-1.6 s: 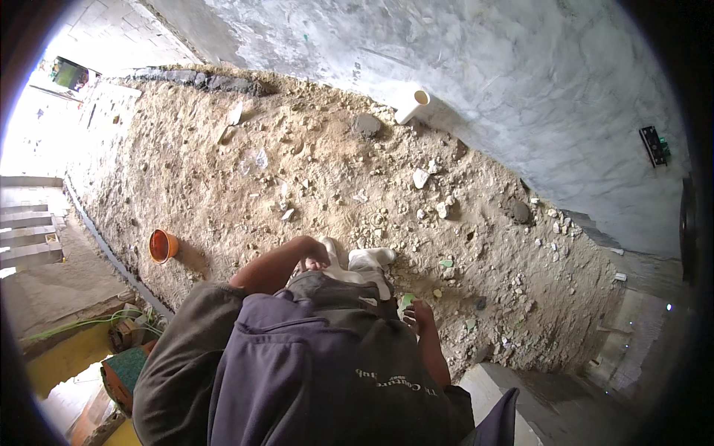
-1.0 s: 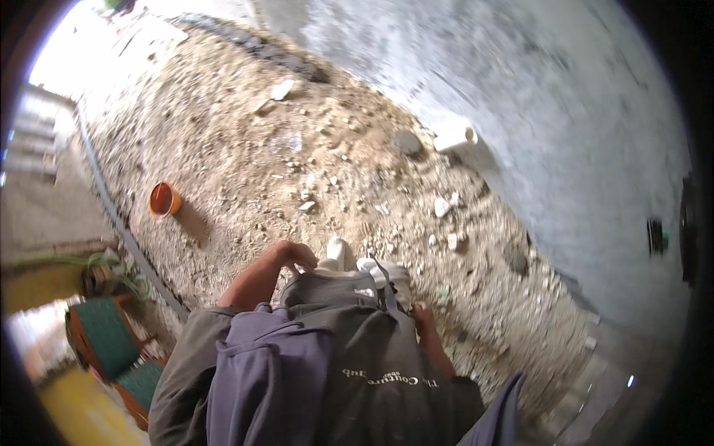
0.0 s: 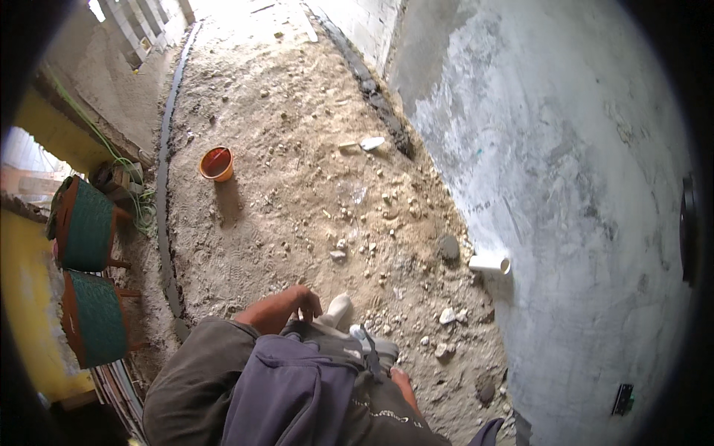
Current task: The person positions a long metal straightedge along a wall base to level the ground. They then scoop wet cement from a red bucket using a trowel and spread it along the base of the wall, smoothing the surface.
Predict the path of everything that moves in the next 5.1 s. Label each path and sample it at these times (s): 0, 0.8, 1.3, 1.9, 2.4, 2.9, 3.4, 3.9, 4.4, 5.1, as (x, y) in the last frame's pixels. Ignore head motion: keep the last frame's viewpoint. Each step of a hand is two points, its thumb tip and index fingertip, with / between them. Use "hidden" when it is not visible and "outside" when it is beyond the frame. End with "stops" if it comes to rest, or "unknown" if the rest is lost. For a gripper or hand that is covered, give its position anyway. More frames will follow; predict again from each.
left hand: (320, 315)/(316, 319) (317, 310)/(320, 309) (319, 289)/(316, 293) (242, 156)/(243, 162) (211, 151)/(213, 154) (262, 40)/(263, 45) (228, 49)/(227, 53) (263, 8)/(262, 12) (270, 6)/(269, 9) (302, 17)/(307, 17)
right hand: (392, 369)/(390, 369) (396, 359)/(394, 363) (400, 345)/(402, 347) (374, 170)/(378, 177) (354, 132)/(357, 137) (315, 87)/(314, 94) (320, 43)/(325, 48) (286, 40)/(285, 42) (309, 20)/(307, 23) (309, 30)/(315, 29)

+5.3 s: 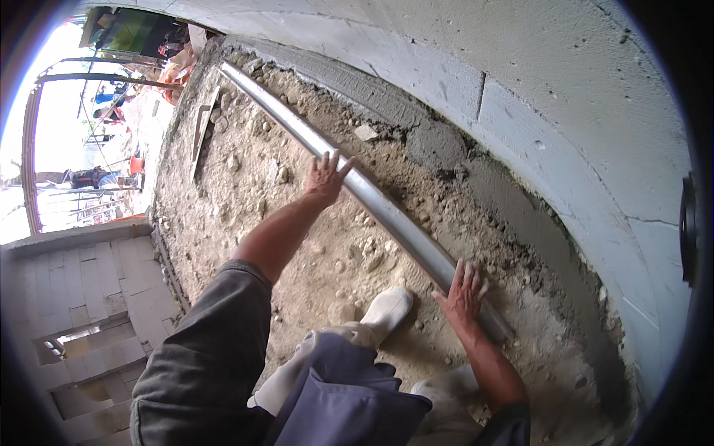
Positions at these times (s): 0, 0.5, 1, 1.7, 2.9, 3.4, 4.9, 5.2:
long metal straightedge: (357, 184) (403, 224) (464, 222) (474, 245) (545, 239) (573, 289) (566, 283) (568, 282)
left hand: (330, 184)/(354, 159) (317, 158)/(326, 131) (337, 163)/(366, 135) (508, 348)/(542, 322) (559, 313)/(583, 282) (568, 315)/(589, 290) (517, 241)/(519, 233) (521, 242)/(522, 236)
right hand: (438, 294)/(464, 260) (437, 296)/(455, 264) (497, 330)/(519, 304) (540, 382)/(579, 354) (598, 380)/(619, 361) (596, 385)/(615, 374) (618, 355)/(610, 361) (621, 355)/(613, 363)

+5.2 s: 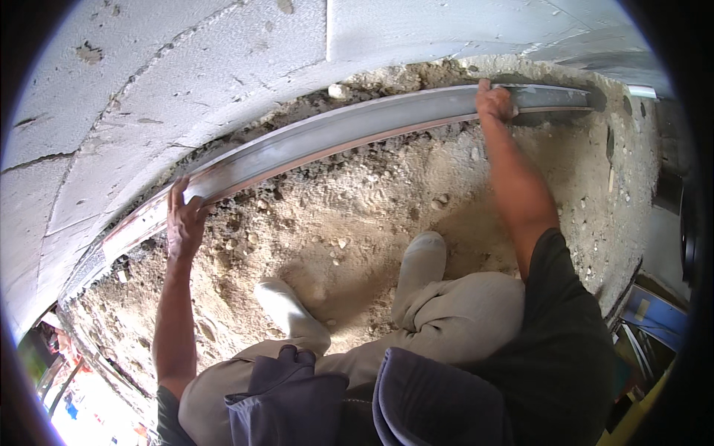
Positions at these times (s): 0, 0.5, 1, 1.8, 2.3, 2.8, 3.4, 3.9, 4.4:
long metal straightedge: (335, 132) (318, 133) (354, 126) (343, 125) (301, 139) (262, 153) (266, 153) (257, 162) (291, 147)
left hand: (207, 208)/(199, 205) (195, 214)/(187, 214) (196, 212)/(188, 211) (180, 219)/(175, 214) (195, 210)/(190, 205) (208, 202)/(203, 204) (208, 203)/(202, 207) (201, 214)/(196, 215) (196, 212)/(191, 209)
right hand: (481, 78)/(489, 93) (459, 77)/(472, 92) (469, 81)/(472, 96) (452, 78)/(465, 95) (473, 76)/(488, 90) (484, 75)/(499, 90) (481, 75)/(496, 94) (477, 79)/(493, 95) (479, 82)/(494, 98)

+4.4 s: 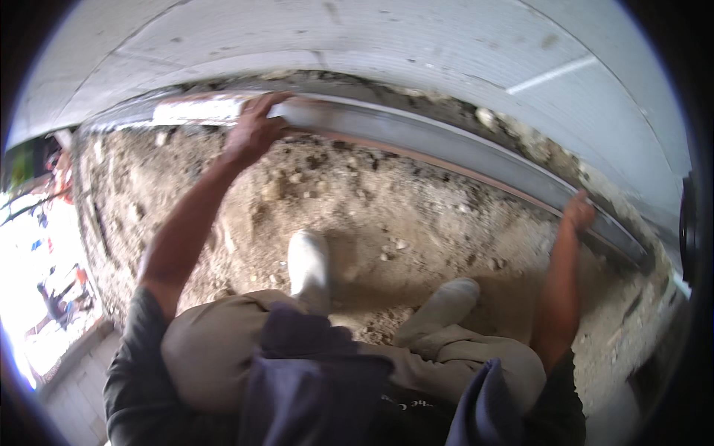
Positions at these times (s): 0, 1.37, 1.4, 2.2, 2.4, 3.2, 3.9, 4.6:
long metal straightedge: (413, 135) (465, 145) (468, 145) (460, 151) (450, 151) (455, 153) (475, 259) (437, 233)
left hand: (289, 133)/(286, 126) (251, 123)/(247, 118) (256, 123)/(252, 117) (259, 130)/(255, 124) (264, 130)/(261, 123) (266, 136)/(263, 131) (356, 250)/(355, 242) (291, 216)/(294, 209)
right hand: (582, 187)/(583, 208) (568, 164)/(561, 182) (570, 167)/(562, 185) (569, 177)/(566, 193) (570, 180)/(563, 198) (577, 181)/(575, 196) (616, 290)/(614, 303) (567, 268)/(569, 272)

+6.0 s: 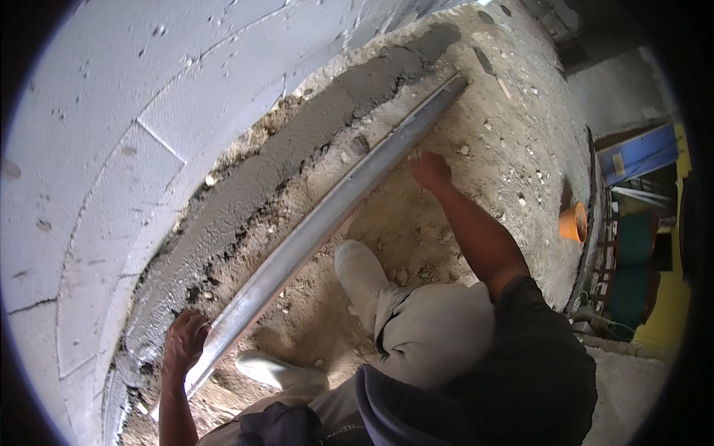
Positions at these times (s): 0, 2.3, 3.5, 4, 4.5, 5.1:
wooden-handled trowel: (489, 68) (489, 68) (489, 68) (483, 80) (491, 69) (543, 78)
left hand: (206, 329)/(204, 320) (634, 103)/(623, 104) (603, 164)/(595, 174) (601, 156)/(596, 164) (596, 146)/(589, 149) (593, 123)/(582, 117)
right hand: (411, 158)/(422, 161) (602, 262)/(599, 257) (524, 104)/(524, 106) (498, 105)/(493, 104) (504, 95)/(498, 92) (549, 101)/(549, 103)

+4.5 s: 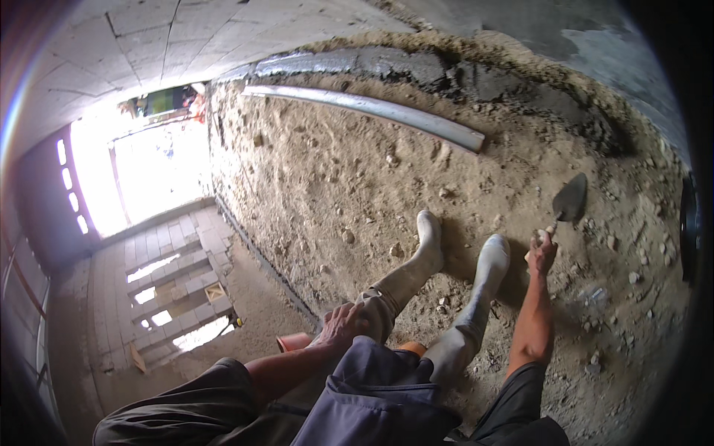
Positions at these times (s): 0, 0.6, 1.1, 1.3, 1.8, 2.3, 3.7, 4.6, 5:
wooden-handled trowel: (564, 207) (555, 347) (478, 408) (443, 424) (440, 420) (489, 418) (623, 390) (581, 333) (343, 117)
left hand: (366, 323)/(360, 301) (368, 310)/(373, 287) (318, 263)/(326, 254) (326, 256)/(332, 246) (337, 264)/(343, 254) (331, 261)/(334, 255) (349, 296)/(347, 279) (330, 254)/(323, 235) (322, 256)/(316, 239)
right hand: (536, 240)/(540, 231) (529, 330)/(529, 332) (451, 342)/(462, 351) (419, 351)/(433, 357) (418, 353)/(431, 358) (457, 345)/(470, 352) (570, 337)/(571, 340) (545, 324)/(550, 331) (436, 191)/(444, 199)

